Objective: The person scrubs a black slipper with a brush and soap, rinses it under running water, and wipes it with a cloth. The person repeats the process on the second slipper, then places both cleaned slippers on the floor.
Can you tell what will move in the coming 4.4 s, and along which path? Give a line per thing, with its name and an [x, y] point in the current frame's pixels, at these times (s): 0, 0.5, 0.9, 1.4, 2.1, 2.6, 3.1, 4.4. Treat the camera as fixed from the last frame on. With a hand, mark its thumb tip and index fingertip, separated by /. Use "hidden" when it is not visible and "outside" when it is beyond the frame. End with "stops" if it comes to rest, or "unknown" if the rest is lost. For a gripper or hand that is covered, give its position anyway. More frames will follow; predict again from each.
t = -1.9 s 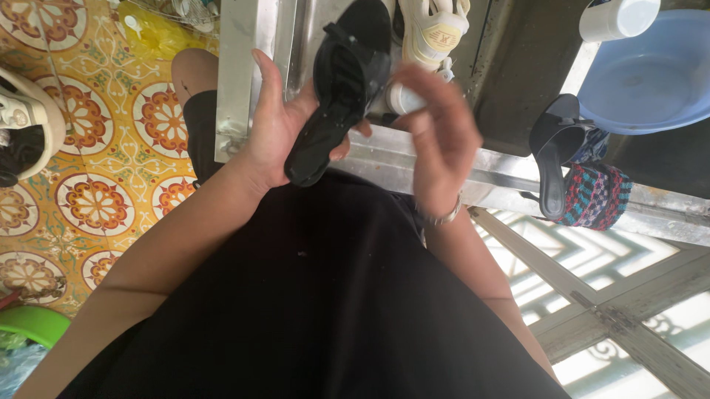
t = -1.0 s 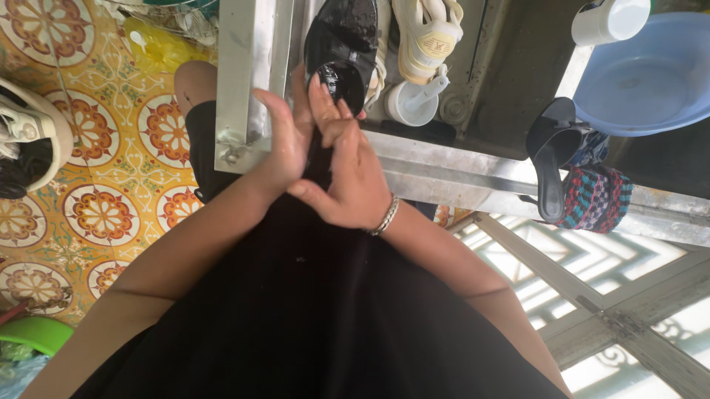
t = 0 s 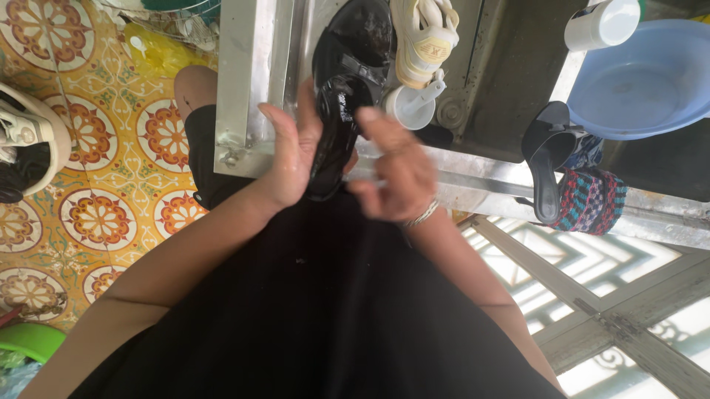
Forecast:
black heeled slipper: [343, 94] [348, 68] [306, 55] [329, 48] [331, 50] [306, 50] [356, 86] [344, 53]
multicolored knitted cloth: [590, 201] [590, 201] [590, 201] [590, 201] [590, 201] [590, 201] [598, 254] [367, 86]
left hand: [260, 106]/[328, 62] [342, 128]/[318, 51] [232, 80]/[275, 12] [233, 80]/[286, 23] [215, 72]/[276, 25] [281, 76]/[312, 59] [328, 88]/[371, 94] [310, 147]/[312, 43]
right hand: [331, 180]/[362, 159] [336, 163]/[372, 95] [312, 196]/[353, 103] [307, 191]/[344, 138] [317, 153]/[340, 129] [627, 208]/[629, 211] [619, 234]/[625, 236] [352, 118]/[362, 103]

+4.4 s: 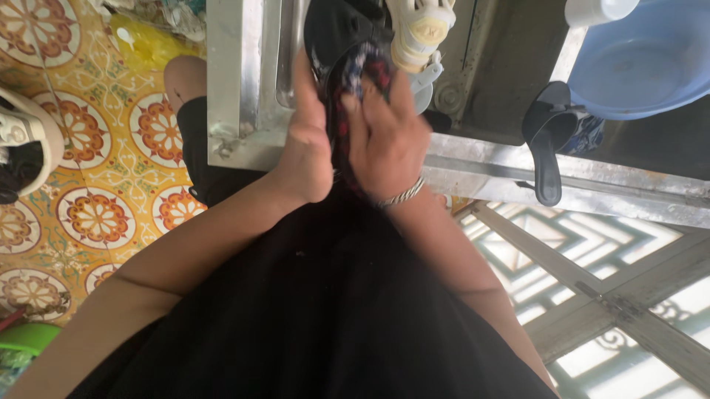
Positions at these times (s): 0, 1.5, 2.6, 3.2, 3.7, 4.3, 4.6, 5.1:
black heeled slipper: [336, 50] [361, 64] [358, 132] [371, 69] [362, 79] [390, 112] [349, 92] [368, 86]
multicolored knitted cloth: [362, 83] [355, 113] [486, 75] [377, 119] [403, 134] [358, 153] [459, 131] [443, 111]
left hand: [306, 145]/[304, 42] [295, 139]/[325, 53] [353, 165]/[363, 122] [331, 116]/[335, 67] [340, 141]/[326, 63] [295, 132]/[342, 95] [295, 84]/[348, 66] [357, 106]/[357, 76]
right hand: [348, 115]/[357, 100] [351, 134]/[355, 120] [455, 93]/[454, 81] [371, 152]/[381, 135] [388, 150]/[392, 131] [361, 184]/[368, 172] [430, 144]/[432, 144] [405, 130]/[405, 120]

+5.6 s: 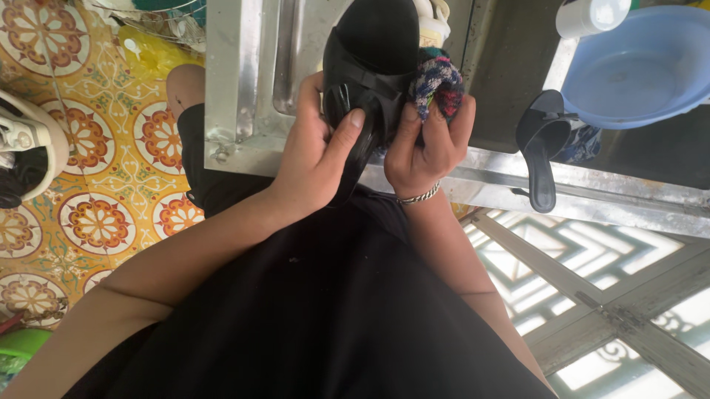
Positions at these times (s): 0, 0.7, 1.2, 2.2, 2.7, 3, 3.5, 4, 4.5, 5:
black heeled slipper: [366, 89] [338, 105] [335, 112] [303, 117] [320, 114] [319, 113] [326, 90] [333, 94] [334, 99] [340, 116]
multicolored knitted cloth: [435, 89] [384, 121] [370, 137] [351, 149] [351, 149] [357, 153] [351, 122] [364, 136] [375, 123] [403, 121]
left hand: [356, 113]/[346, 81] [362, 129]/[326, 65] [337, 122]/[321, 67] [304, 124]/[307, 88] [316, 111]/[317, 82] [318, 116]/[316, 103] [330, 124]/[330, 111] [342, 129]/[342, 118] [339, 135]/[341, 120] [350, 145]/[340, 110]
right hand: [416, 102]/[419, 94] [359, 146]/[372, 125] [347, 187]/[351, 174] [421, 105]/[417, 97] [343, 169]/[375, 178] [355, 171]/[361, 143] [349, 133]/[361, 120] [364, 134]/[377, 121] [369, 129]/[391, 115] [387, 111]/[409, 100]

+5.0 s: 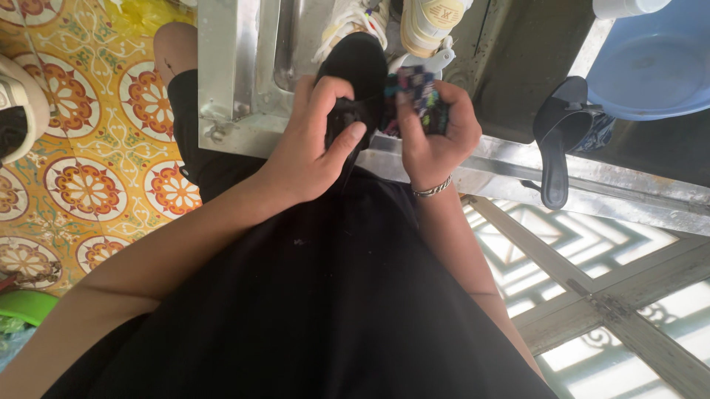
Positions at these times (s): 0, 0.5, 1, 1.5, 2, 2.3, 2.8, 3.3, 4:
black heeled slipper: [353, 94] [347, 95] [314, 68] outside outside outside outside outside outside
black heeled slipper: [557, 140] [557, 140] [557, 140] [557, 140] [557, 140] [557, 140] [557, 140] [547, 74] [286, 48]
multicolored knitted cloth: [414, 100] [454, 35] [363, 66] [269, 112] [373, 127] [365, 121] [419, 128] stops
left hand: [358, 125]/[348, 84] [342, 104]/[326, 46] [302, 9]/outside outside outside outside outside [365, 101]/[368, 57] [287, 123]/[256, 53]
right hand: [400, 88]/[425, 77] [463, 18]/[476, 16] [375, 99]/[389, 74] [314, 165]/[296, 153] [422, 169]/[423, 153] [406, 168]/[419, 153] [460, 139]/[492, 118] [508, 120]/[526, 101] [457, 52]/[462, 25]

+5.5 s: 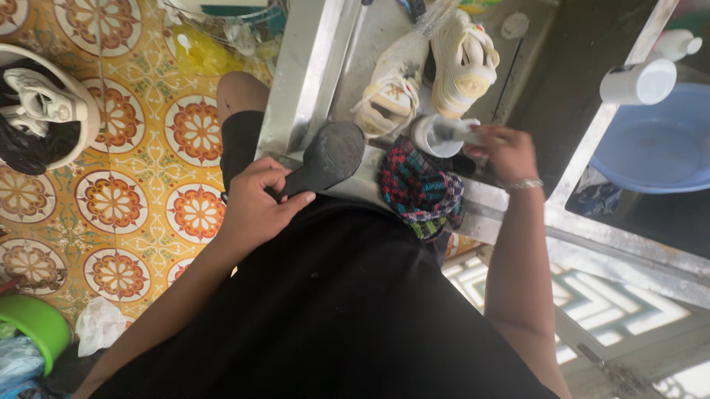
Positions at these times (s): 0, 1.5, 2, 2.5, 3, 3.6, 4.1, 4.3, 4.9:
white scrub brush: [457, 133] [343, 131] [361, 117] [360, 131] [361, 146] [368, 130] [354, 130] [342, 143] [351, 139]
right hand: [484, 132]/[473, 130] [361, 151]/[359, 121] [364, 149]/[360, 124] [362, 165]/[360, 130] [369, 175]/[369, 145] [363, 168]/[365, 137] [369, 158]/[367, 130] [366, 159]/[364, 131] [372, 152]/[375, 125]

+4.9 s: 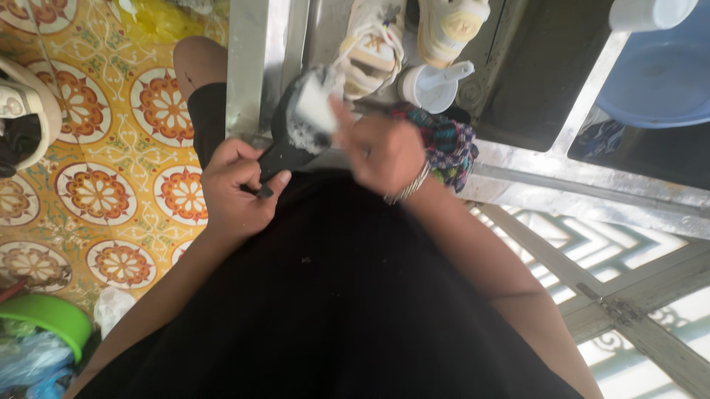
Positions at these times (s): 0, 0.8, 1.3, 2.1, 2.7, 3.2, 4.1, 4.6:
black heeled slipper: [295, 127] [316, 94] [330, 65] [296, 110] [304, 98] [304, 107] [301, 104] [338, 99]
white scrub brush: [318, 106] [402, 50] [401, 36] outside [422, 52] [490, 87] [447, 88] [373, 66]
left hand: [286, 175]/[252, 193] [304, 150]/[274, 176] [327, 170]/[300, 113] [314, 105]/[295, 72] [321, 92]/[309, 59] [314, 98]/[307, 76] [249, 45]/[313, 62] [309, 26]/[337, 43]
right hand: [344, 119]/[344, 87] [385, 81]/[384, 64] [358, 80]/[368, 59] outside [411, 83]/[409, 74] [496, 111]/[502, 88] [454, 124]/[461, 76] [372, 107]/[387, 54]

